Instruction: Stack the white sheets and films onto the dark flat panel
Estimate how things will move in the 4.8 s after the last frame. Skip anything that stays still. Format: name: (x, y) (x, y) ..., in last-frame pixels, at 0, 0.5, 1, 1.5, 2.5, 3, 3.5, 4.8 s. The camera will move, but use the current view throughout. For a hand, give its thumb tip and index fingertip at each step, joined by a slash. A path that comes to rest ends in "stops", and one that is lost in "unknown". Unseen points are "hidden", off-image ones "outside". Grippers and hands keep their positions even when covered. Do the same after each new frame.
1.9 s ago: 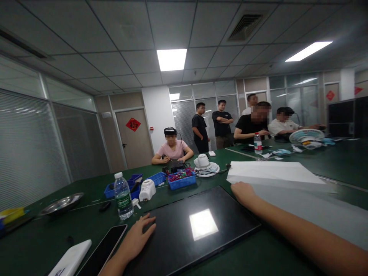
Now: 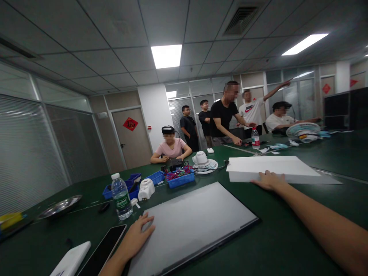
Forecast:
translucent film: (285, 179) (299, 189) (208, 215) (195, 224) (194, 226) (194, 226) (194, 226) hidden
white sheet: (271, 166) (271, 166) (271, 166) (271, 166) (283, 178) (284, 184) (236, 208) (192, 225)
translucent film: hidden hidden hidden hidden (268, 163) (268, 163) (268, 163) (291, 182)
left hand: (154, 226)/(154, 217) (154, 227)/(155, 218) (152, 221)/(153, 216) (151, 228)/(155, 219) (156, 225)/(153, 216) (151, 228)/(150, 217) (149, 220)/(150, 215) (146, 229)/(152, 216)
right hand: (253, 180)/(260, 176) (246, 184)/(246, 178) (195, 240)/(199, 229) (216, 197)/(212, 190) (248, 182)/(250, 174) (236, 183)/(240, 186) (192, 230)/(196, 228) (249, 182)/(248, 177)

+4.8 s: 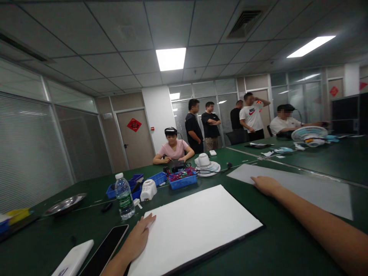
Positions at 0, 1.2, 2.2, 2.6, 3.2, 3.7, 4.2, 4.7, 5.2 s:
dark flat panel: (219, 249) (219, 249) (195, 214) (194, 211) (260, 203) (267, 194) (224, 230) (196, 231) (197, 233)
white sheet: (195, 228) (195, 228) (194, 202) (194, 200) hidden hidden (271, 186) stops
translucent film: (296, 188) (194, 226) (194, 201) (194, 199) hidden hidden hidden hidden (281, 197)
left hand: (149, 230)/(154, 217) (152, 230)/(153, 217) (156, 230)/(156, 215) (157, 225)/(157, 213) (154, 225)/(153, 215) (154, 226)/(154, 216) (153, 216)/(153, 213) (155, 226)/(155, 218) (156, 226)/(157, 219)
right hand: (252, 186)/(252, 181) outside/(183, 257) (211, 214)/(200, 210) (207, 203)/(203, 203) (253, 178)/(250, 175) (253, 168)/(251, 169) (208, 255)/(203, 251) (214, 203)/(208, 199) (242, 191)/(241, 185)

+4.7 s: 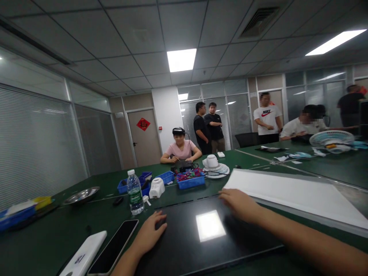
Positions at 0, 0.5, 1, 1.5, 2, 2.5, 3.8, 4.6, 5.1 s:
dark flat panel: (207, 234) (264, 274) stops
translucent film: hidden hidden hidden hidden hidden hidden (321, 190) (312, 189) (265, 213)
white sheet: (290, 193) (290, 193) (290, 193) (290, 193) (290, 193) (311, 185) (221, 231) (217, 234) (217, 234)
translucent film: hidden (300, 206) (295, 205) (290, 205) (210, 231) (210, 232) hidden hidden hidden
left hand: (166, 224)/(166, 216) (167, 225)/(167, 217) (167, 225)/(167, 218) (170, 224)/(168, 217) (171, 230)/(168, 215) (167, 229)/(165, 216) (170, 227)/(165, 214) (168, 226)/(165, 217) (167, 225)/(166, 217)
right hand: (227, 206)/(220, 202) (256, 196)/(254, 189) unknown

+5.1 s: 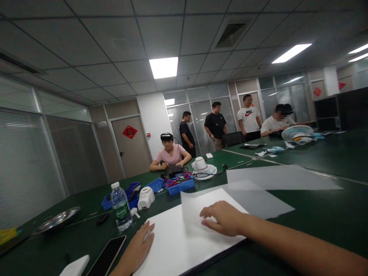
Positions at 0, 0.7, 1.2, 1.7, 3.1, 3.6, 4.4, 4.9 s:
dark flat panel: (216, 258) (216, 258) (216, 258) (216, 258) (216, 258) (216, 258) (247, 218) (190, 234)
translucent film: (285, 177) (285, 177) (283, 179) (268, 190) (199, 230) (199, 229) (192, 224) (183, 217)
translucent film: (233, 205) (193, 234) (196, 232) (196, 232) hidden hidden hidden hidden
white sheet: (173, 242) (173, 242) (173, 242) (173, 242) (173, 242) (173, 242) (191, 223) (192, 214)
right hand: (206, 218)/(205, 214) (218, 201)/(214, 198) (241, 189)/(241, 184) (223, 189)/(222, 183) (202, 266)/(198, 240) outside/(196, 238) (205, 258)/(195, 252) (208, 226)/(201, 220)

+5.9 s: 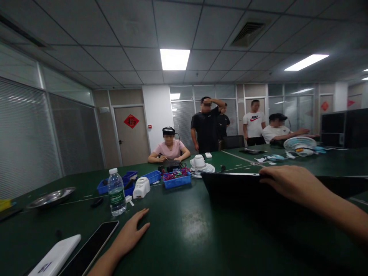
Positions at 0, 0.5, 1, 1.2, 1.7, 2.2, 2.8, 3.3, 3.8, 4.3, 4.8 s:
dark flat panel: (270, 199) (267, 188) (203, 227) (191, 225) (208, 244) stops
translucent film: hidden hidden hidden hidden (274, 184) (288, 205) (269, 201) (196, 219) (188, 222) stops
translucent film: hidden hidden hidden hidden hidden hidden hidden (268, 181) (270, 183) (282, 196) (196, 217)
left hand: (148, 223)/(148, 209) (149, 220)/(149, 210) (149, 215)/(151, 210) (153, 227)/(154, 214) (149, 219)/(146, 213) (146, 221)/(143, 215) (143, 218)/(144, 214) (149, 228)/(147, 212) (149, 225)/(143, 217) (147, 229)/(143, 215) (147, 221)/(146, 213)
right hand: (265, 180)/(261, 176) (253, 171)/(250, 168) (207, 274)/(202, 264) (214, 208)/(210, 201) (243, 184)/(248, 184) (240, 193)/(242, 192) (232, 192)/(227, 184) (167, 257)/(163, 234) (240, 181)/(244, 180) (241, 181)/(242, 182) (184, 243)/(187, 232)

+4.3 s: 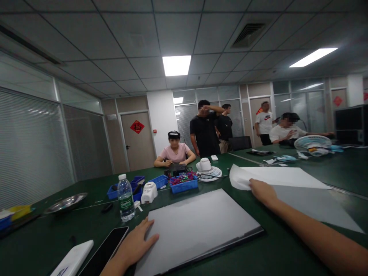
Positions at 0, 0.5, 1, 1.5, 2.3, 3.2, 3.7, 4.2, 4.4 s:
translucent film: (296, 201) (206, 223) (198, 228) stops
white sheet: (279, 176) (279, 176) (279, 176) (279, 176) (279, 176) (303, 193) (315, 211) (219, 222) (210, 226)
left hand: (157, 234)/(152, 220) (156, 227)/(155, 219) (156, 226)/(153, 217) (158, 229)/(154, 218) (158, 230)/(155, 218) (159, 230)/(156, 219) (158, 230)/(155, 219) (157, 228)/(156, 219) (159, 231)/(154, 218)
right hand: (250, 184)/(251, 185) (194, 250)/(197, 238) (230, 195)/(231, 191) (233, 200)/(235, 195) (239, 188)/(240, 182) (253, 193)/(253, 187) (241, 186)/(243, 182) (196, 259)/(199, 249) outside/(187, 253)

